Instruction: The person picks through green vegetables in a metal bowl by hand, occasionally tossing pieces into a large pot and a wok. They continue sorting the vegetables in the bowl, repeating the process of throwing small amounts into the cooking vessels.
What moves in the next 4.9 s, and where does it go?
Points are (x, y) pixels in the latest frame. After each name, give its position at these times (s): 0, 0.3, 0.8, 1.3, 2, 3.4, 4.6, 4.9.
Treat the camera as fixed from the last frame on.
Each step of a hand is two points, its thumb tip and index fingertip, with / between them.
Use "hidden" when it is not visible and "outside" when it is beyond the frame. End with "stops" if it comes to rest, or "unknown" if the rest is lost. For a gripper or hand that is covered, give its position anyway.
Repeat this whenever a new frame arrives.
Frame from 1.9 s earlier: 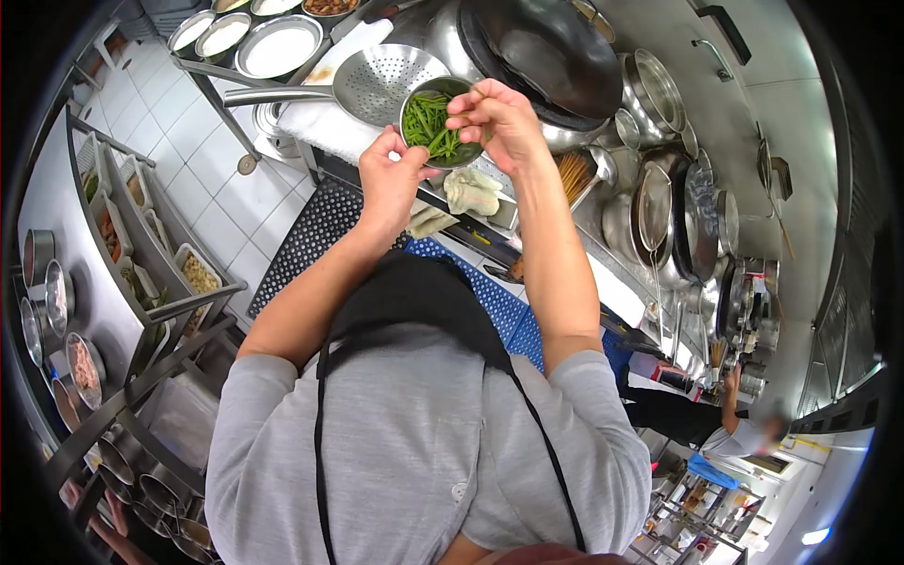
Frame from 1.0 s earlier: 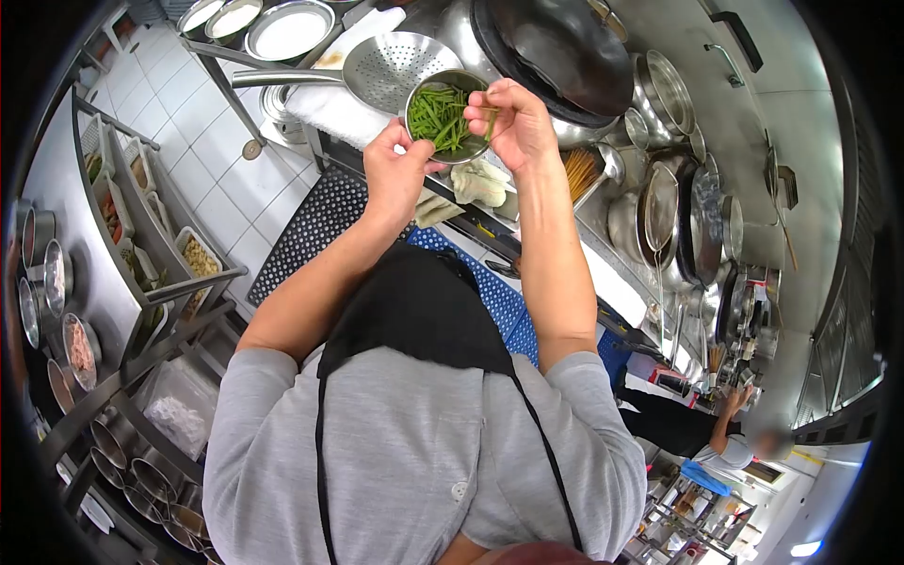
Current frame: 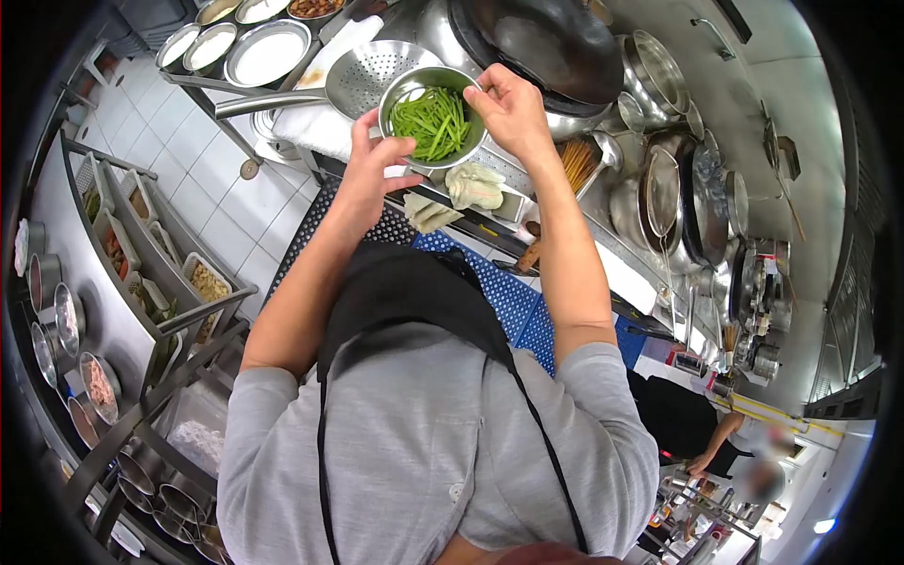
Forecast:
small handful of green vegetable pieces: hidden hidden hidden hidden (483, 102) (514, 114) hidden hidden
left hand: (408, 143)/(387, 120) (410, 142)/(386, 112) (420, 148)/(391, 114) (410, 147)/(383, 116) (413, 155)/(386, 124) (406, 147)/(374, 116) (411, 161)/(366, 124) (419, 159)/(367, 120)
right hand: (467, 92)/(478, 95) (465, 79)/(478, 88) (438, 107)/(435, 104) (421, 118)/(422, 106) (475, 105)/(471, 94) (511, 110)/(504, 102) (441, 117)/(440, 109) (457, 126)/(455, 124)

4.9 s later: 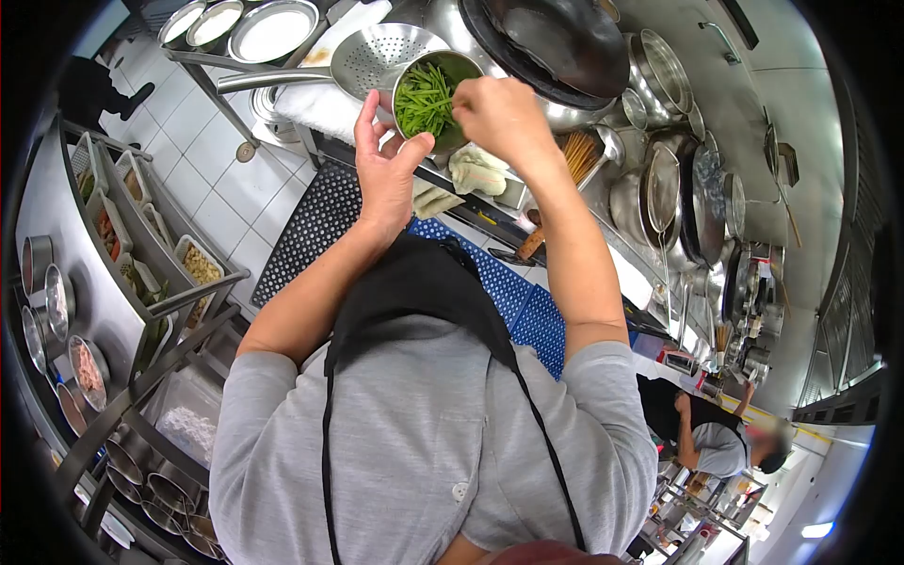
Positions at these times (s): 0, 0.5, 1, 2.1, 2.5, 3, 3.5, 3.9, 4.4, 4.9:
small metal bowl of green vegetables: (439, 102) (431, 102) (447, 108) (461, 112) (447, 108) (455, 109) (442, 108) (443, 108) (446, 112) (450, 114)
small handful of green vegetable pieces: hidden (503, 109) hidden hidden hidden hidden (472, 89) (479, 99) (508, 112) (487, 98)
left hand: (428, 138)/(376, 97) (420, 137)/(372, 102) (431, 141)/(385, 102) (445, 147)/(398, 99) (431, 143)/(384, 99) (442, 145)/(395, 98) (426, 139)/(381, 99) (426, 140)/(383, 101) (427, 143)/(387, 102) (431, 145)/(393, 100)
right hand: (468, 107)/(465, 106) (482, 85)/(482, 96) (482, 95)/(470, 93) (445, 100)/(447, 96) (434, 95)/(434, 87) (441, 97)/(442, 90) (444, 91)/(441, 86) (453, 105)/(456, 103) (496, 68)/(503, 97) (456, 90)/(453, 91)

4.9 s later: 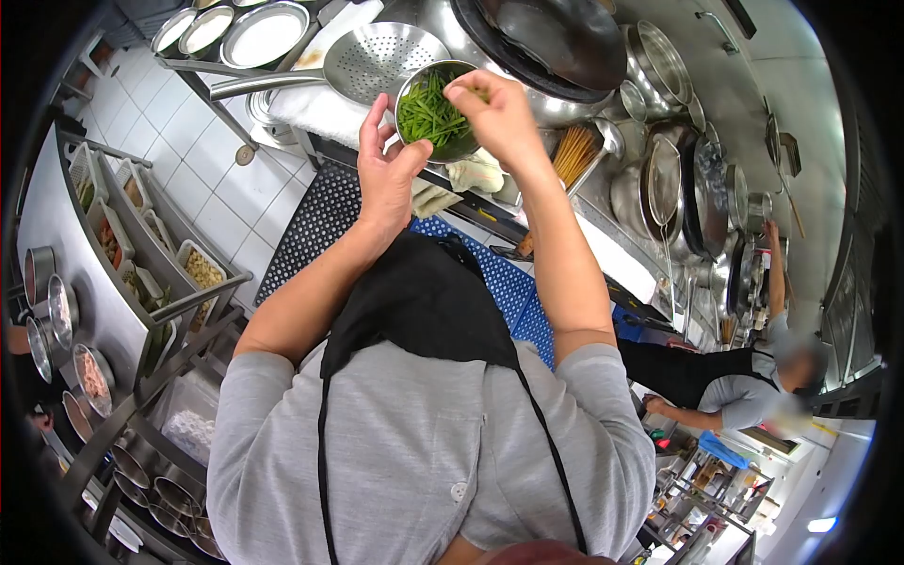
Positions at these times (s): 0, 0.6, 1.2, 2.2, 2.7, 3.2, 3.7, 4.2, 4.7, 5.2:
small metal bowl of green vegetables: (442, 112) (432, 107) (484, 107) (453, 62) (434, 69) (489, 49) (470, 59) (444, 108) (447, 125) (427, 124)
small handful of green vegetable pieces: (479, 95) (496, 102) (589, 129) hidden hidden hidden hidden hidden hidden hidden
left hand: (424, 144)/(384, 100) (413, 142)/(372, 100) (469, 137)/(434, 90) (469, 87)/(446, 85) (456, 92)/(428, 98) (501, 70)/(484, 65) (496, 98)/(429, 60) (418, 134)/(396, 94) (427, 159)/(390, 106) (404, 151)/(374, 110)
right hand: (447, 87)/(444, 89) (487, 68)/(483, 91) (582, 105)/(572, 110) (731, 114)/(729, 109) (711, 104)/(712, 98) (730, 87)/(728, 86) (556, 92)/(553, 65) (488, 79)/(492, 73) (427, 130)/(419, 125) (444, 98)/(443, 88)

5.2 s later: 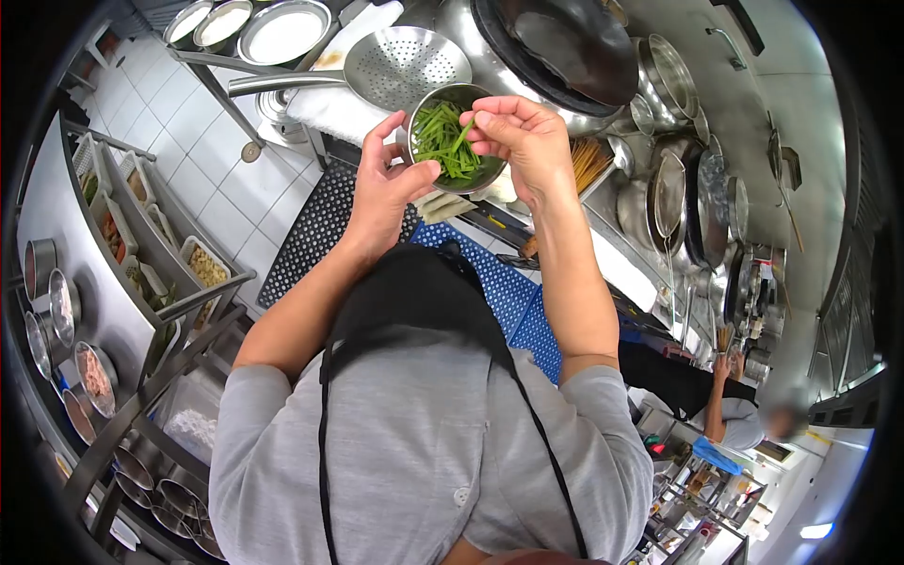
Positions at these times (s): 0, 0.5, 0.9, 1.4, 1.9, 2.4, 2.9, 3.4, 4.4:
small metal bowl of green vegetables: (458, 137) (461, 146) (457, 151) (456, 153) (456, 162) (455, 164) (461, 162) (452, 163) (454, 171)
small handful of green vegetable pieces: (463, 134) hidden hidden hidden hidden (494, 161) (542, 163) (518, 161) (476, 160)
left hand: (436, 164)/(403, 119) (438, 182)/(404, 120) (436, 184)/(402, 120) (432, 184)/(403, 125) (437, 193)/(405, 132) (437, 193)/(405, 133) (439, 188)/(411, 132) (432, 192)/(400, 133) (434, 196)/(407, 140)
right hand: (478, 114)/(476, 103) (450, 139)/(456, 136) (463, 155)/(459, 152) (473, 146)/(478, 146) (479, 157)/(473, 153) (476, 167)/(474, 168) (542, 140)/(531, 153) (505, 159)/(484, 153) (449, 170)/(449, 170)

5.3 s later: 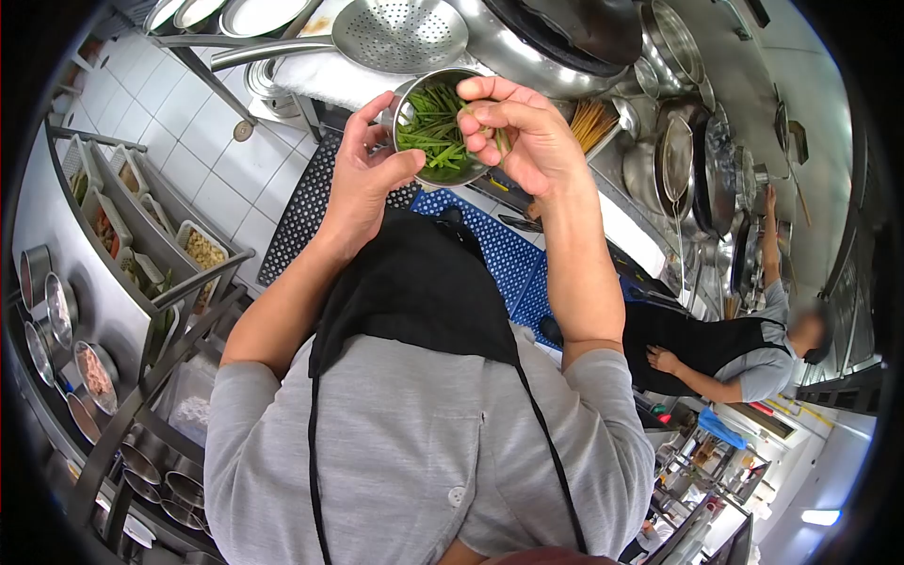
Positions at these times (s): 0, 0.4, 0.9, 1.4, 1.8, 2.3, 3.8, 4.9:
small handful of green vegetable pieces: (499, 138) (503, 135) (507, 130) hidden hidden hidden hidden (512, 97)
right hand: (482, 102)/(474, 102) (460, 91)/(459, 122) (483, 112)/(482, 129) (465, 115)/(465, 113) (455, 123)/(455, 119) (466, 118)/(460, 112) (456, 134)/(457, 132) (490, 92)/(475, 102)

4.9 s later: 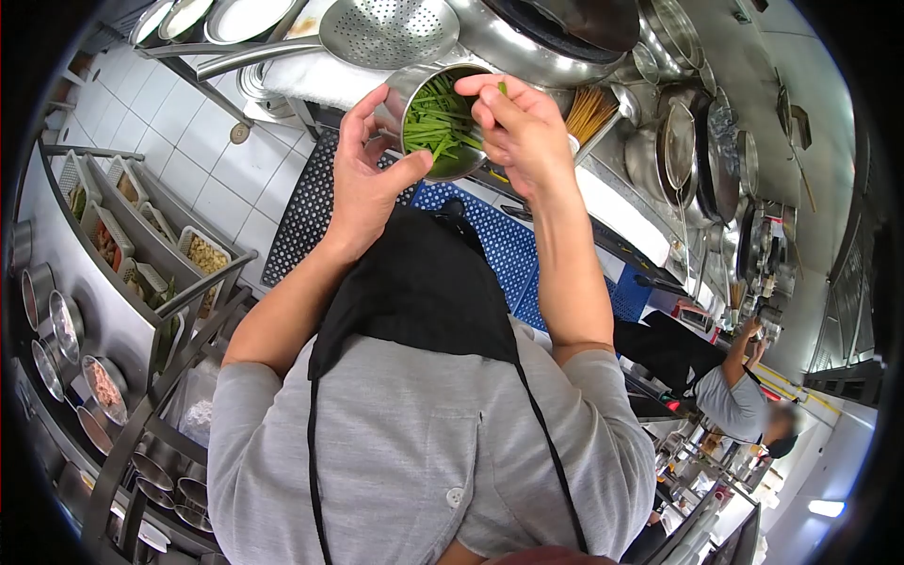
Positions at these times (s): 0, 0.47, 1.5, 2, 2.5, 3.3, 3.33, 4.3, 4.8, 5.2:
small metal bowl of green vegetables: (446, 121) (440, 120) (436, 116) (433, 68) (433, 46) (421, 41) (424, 45) (446, 87) (464, 99) (459, 101)
small handful of green vegetable pieces: (503, 92) (483, 103) (499, 113) (511, 94) (538, 94) hidden hidden hidden hidden hidden
left hand: (432, 157)/(388, 90) (422, 156)/(379, 92) (411, 151)/(374, 98) (411, 109)/(366, 54) (402, 81)/(364, 33) (399, 73)/(359, 39) (401, 77)/(360, 41) (422, 130)/(375, 69) (438, 141)/(396, 71) (433, 139)/(397, 73)
right hand: (480, 88)/(465, 99) (450, 105)/(451, 105) (474, 104)/(463, 130) (488, 106)/(462, 89) (506, 77)/(481, 98) (517, 118)/(495, 109) (518, 113)/(495, 105) (446, 123)/(454, 124) (453, 117)/(463, 117) (455, 88)/(458, 84)

